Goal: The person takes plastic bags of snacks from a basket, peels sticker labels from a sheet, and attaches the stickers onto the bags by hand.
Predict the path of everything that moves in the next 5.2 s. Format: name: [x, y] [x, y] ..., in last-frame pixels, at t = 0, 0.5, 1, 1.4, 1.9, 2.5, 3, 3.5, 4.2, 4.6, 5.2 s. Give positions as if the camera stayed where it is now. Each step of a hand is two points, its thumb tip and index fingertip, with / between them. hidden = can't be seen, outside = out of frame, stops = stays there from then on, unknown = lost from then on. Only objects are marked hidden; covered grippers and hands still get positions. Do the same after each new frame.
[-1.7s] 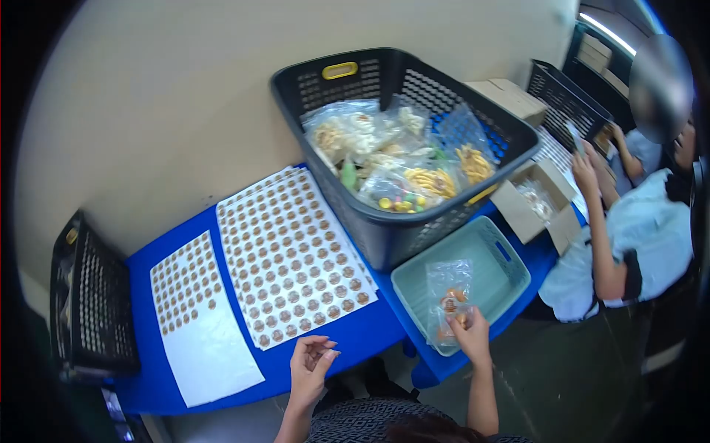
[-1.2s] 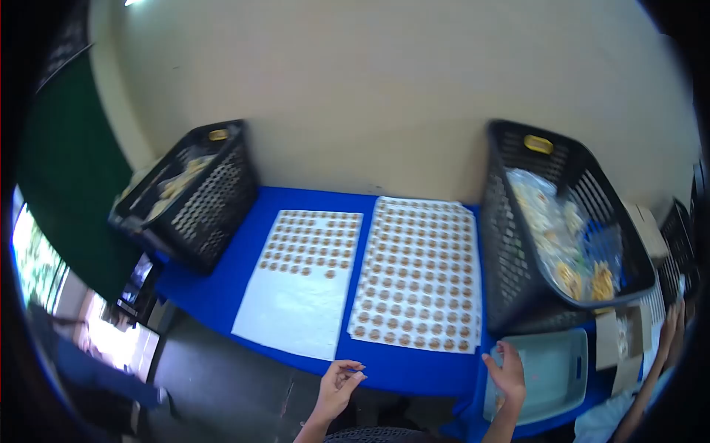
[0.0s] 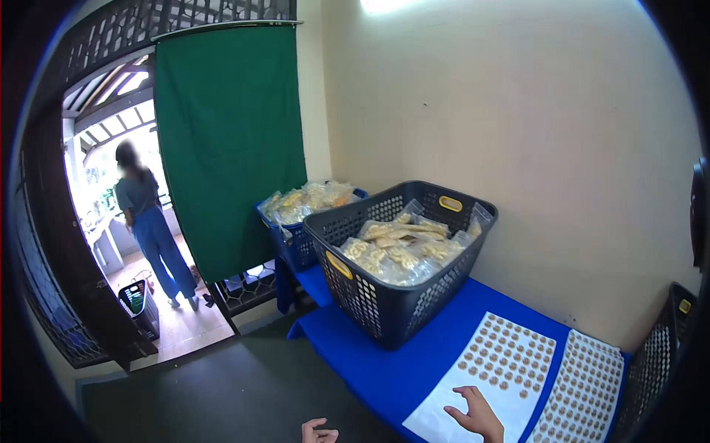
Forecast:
clear bag of macaroni snacks: [390, 269] [390, 269] [390, 269] [391, 286] [414, 237] [511, 292] [494, 309] [494, 304] stops
round brown sticker: hidden hidden hidden hidden hidden [522, 393] [522, 393] [529, 384] [526, 361] [505, 283] [497, 279]
left hand: [333, 432]/[324, 421] [356, 336]/[352, 329] [385, 250]/[385, 235] [378, 282]/[385, 271] [400, 243]/[407, 238] [496, 292]/[508, 288] [482, 316]/[495, 312] [486, 308]/[492, 307] [491, 303]/[498, 301] [490, 303]/[500, 301] [484, 309]/[501, 301]
right hand: [445, 411]/[455, 392] [405, 300]/[415, 277] [409, 299]/[415, 283] [411, 296]/[416, 283] [418, 297]/[416, 282] [469, 363]/[480, 354] [525, 394]/[530, 396] [529, 393]/[529, 395] [525, 374]/[519, 377] [506, 318]/[505, 318] [505, 310]/[507, 310]

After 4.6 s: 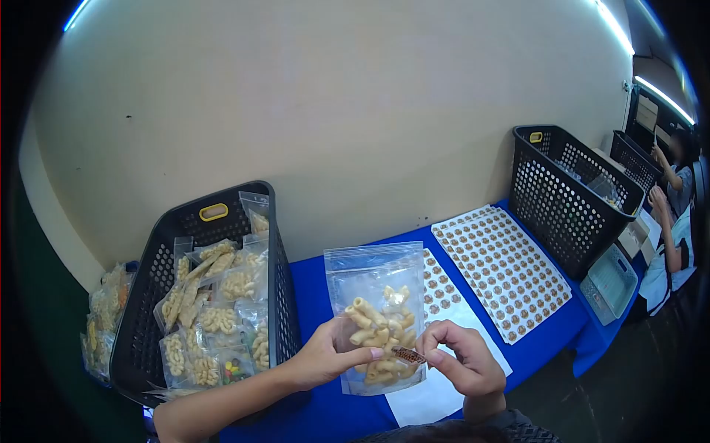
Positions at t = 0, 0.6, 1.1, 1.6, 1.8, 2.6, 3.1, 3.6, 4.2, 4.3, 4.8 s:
clear bag of macaroni snacks: [377, 319] [383, 330] [383, 339] [393, 359] [389, 362] [411, 380] [456, 363] [517, 323] [498, 325] [492, 332] [505, 348]
round brown sticker: [408, 356] [388, 360] [390, 372] [390, 406] [393, 408] [400, 429] [489, 375] [548, 318] [520, 321] [513, 328] [524, 343]
left hand: [383, 351]/[381, 321] [385, 367]/[386, 326] [387, 377]/[388, 334] [393, 400]/[401, 356] [395, 389]/[403, 357] [403, 404]/[405, 387] [467, 381]/[460, 369] [527, 332]/[515, 325] [500, 327]/[485, 318] [490, 322]/[474, 319] [499, 325]/[495, 334]
right hand: [428, 358]/[425, 356] [413, 345]/[415, 340] [417, 353]/[423, 347] [419, 381]/[426, 374] [415, 383]/[424, 376] [404, 411]/[415, 382] [467, 387]/[463, 355] [535, 328]/[522, 319] [512, 322]/[502, 321] [507, 333]/[496, 328] [509, 335]/[501, 332]

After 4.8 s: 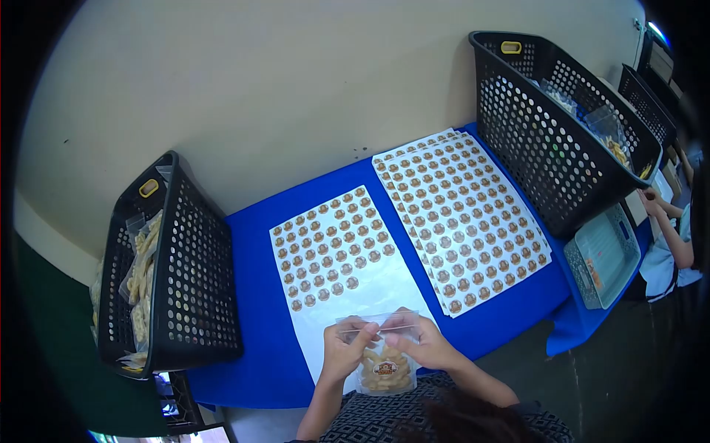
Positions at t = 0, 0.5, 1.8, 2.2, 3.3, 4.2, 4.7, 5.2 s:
clear bag of macaroni snacks: [383, 354] [388, 363] [403, 361] [405, 336] [397, 365] [391, 342] stops
round brown sticker: [385, 369] [390, 374] hidden hidden [402, 373] [394, 353] [398, 356] [399, 358]
left hand: [375, 324]/[374, 332] [374, 336]/[376, 340] [391, 354]/[392, 355] [384, 355]/[356, 326] [380, 360]/[382, 351] [387, 356]/[383, 343] [392, 358]/[387, 345] [375, 354]/[381, 346]
right hand: [385, 343]/[383, 331] [388, 338]/[392, 340] [409, 352]/[405, 348] [434, 330]/[425, 328] [409, 353]/[405, 351] [397, 355]/[399, 345] [397, 354]/[403, 342] [391, 367]/[401, 343]

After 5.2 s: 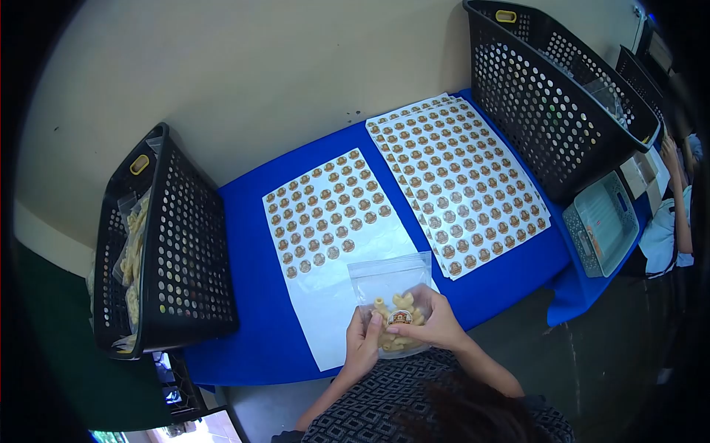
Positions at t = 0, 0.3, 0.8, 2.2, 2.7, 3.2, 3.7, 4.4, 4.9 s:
clear bag of macaroni snacks: [394, 305] [394, 306] [398, 308] [393, 287] [559, 231] [553, 242] [590, 255] [602, 219] [602, 219]
left hand: [375, 314]/[381, 307] [377, 314]/[383, 308] [382, 316]/[383, 305] [376, 308]/[369, 294] [314, 296]/[313, 287] [314, 299]/[313, 291] [318, 289]/[319, 281] [226, 311]/[225, 303] [137, 255]/[133, 250]
right hand: [393, 328]/[402, 302] [397, 328]/[403, 306] [397, 331]/[402, 307] [411, 320]/[409, 297] [598, 236]/[603, 233] [541, 254]/[551, 241] [604, 263]/[604, 255] [481, 241]/[484, 232] [383, 317]/[378, 303]

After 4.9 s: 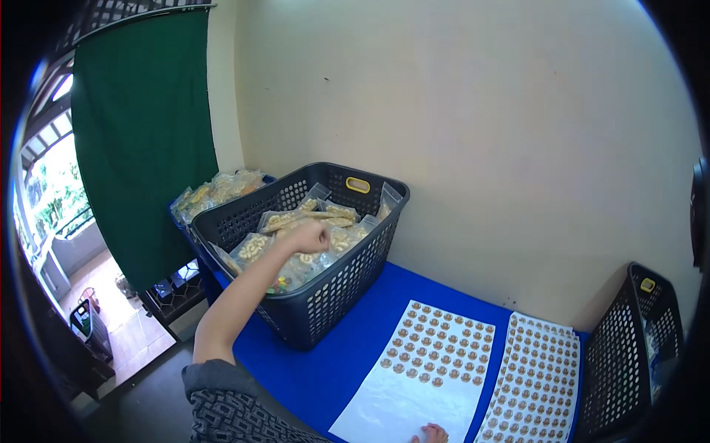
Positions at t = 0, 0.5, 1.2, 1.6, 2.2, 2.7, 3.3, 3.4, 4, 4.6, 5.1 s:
clear bag of macaroni snacks: hidden [315, 272] [290, 236] [423, 413] [444, 428] stops
round brown sticker: [437, 382] [437, 382] [437, 382] [437, 382] [437, 382] [439, 381] [439, 382] [439, 382] [419, 403] [434, 431] [434, 431]
left hand: [331, 251]/[327, 241] [324, 280]/[324, 261] [288, 225]/[292, 212] [418, 411]/[418, 395] [439, 379]/[439, 373] [438, 378]/[437, 376] [444, 377]/[441, 377] [443, 378]/[440, 376] [424, 404]/[426, 396] [435, 430]/[434, 425] [434, 430]/[431, 420]
right hand: [415, 439]/[424, 429] [415, 436]/[423, 428] [418, 436]/[425, 427] [433, 430]/[426, 425] [426, 437]/[427, 430] stops

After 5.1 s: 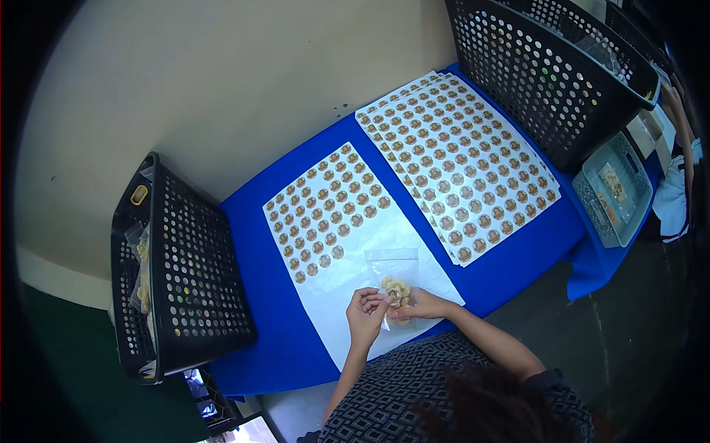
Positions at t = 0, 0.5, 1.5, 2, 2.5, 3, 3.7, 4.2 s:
round brown sticker: [394, 297] [394, 295] [394, 295] [368, 295] [392, 295] stops
left hand: [389, 299]/[377, 292] [390, 298]/[376, 291] [386, 298]/[376, 292] [365, 295]/[354, 293] [387, 298]/[375, 295] [386, 298]/[374, 294] [388, 296]/[373, 292] [390, 297]/[388, 296]
right hand: [393, 315]/[387, 304] [393, 316]/[387, 301] [397, 295]/[390, 296] [394, 307]/[387, 297] [395, 312]/[388, 300] [395, 314]/[388, 302] [395, 315]/[390, 302] [396, 302]/[391, 301]

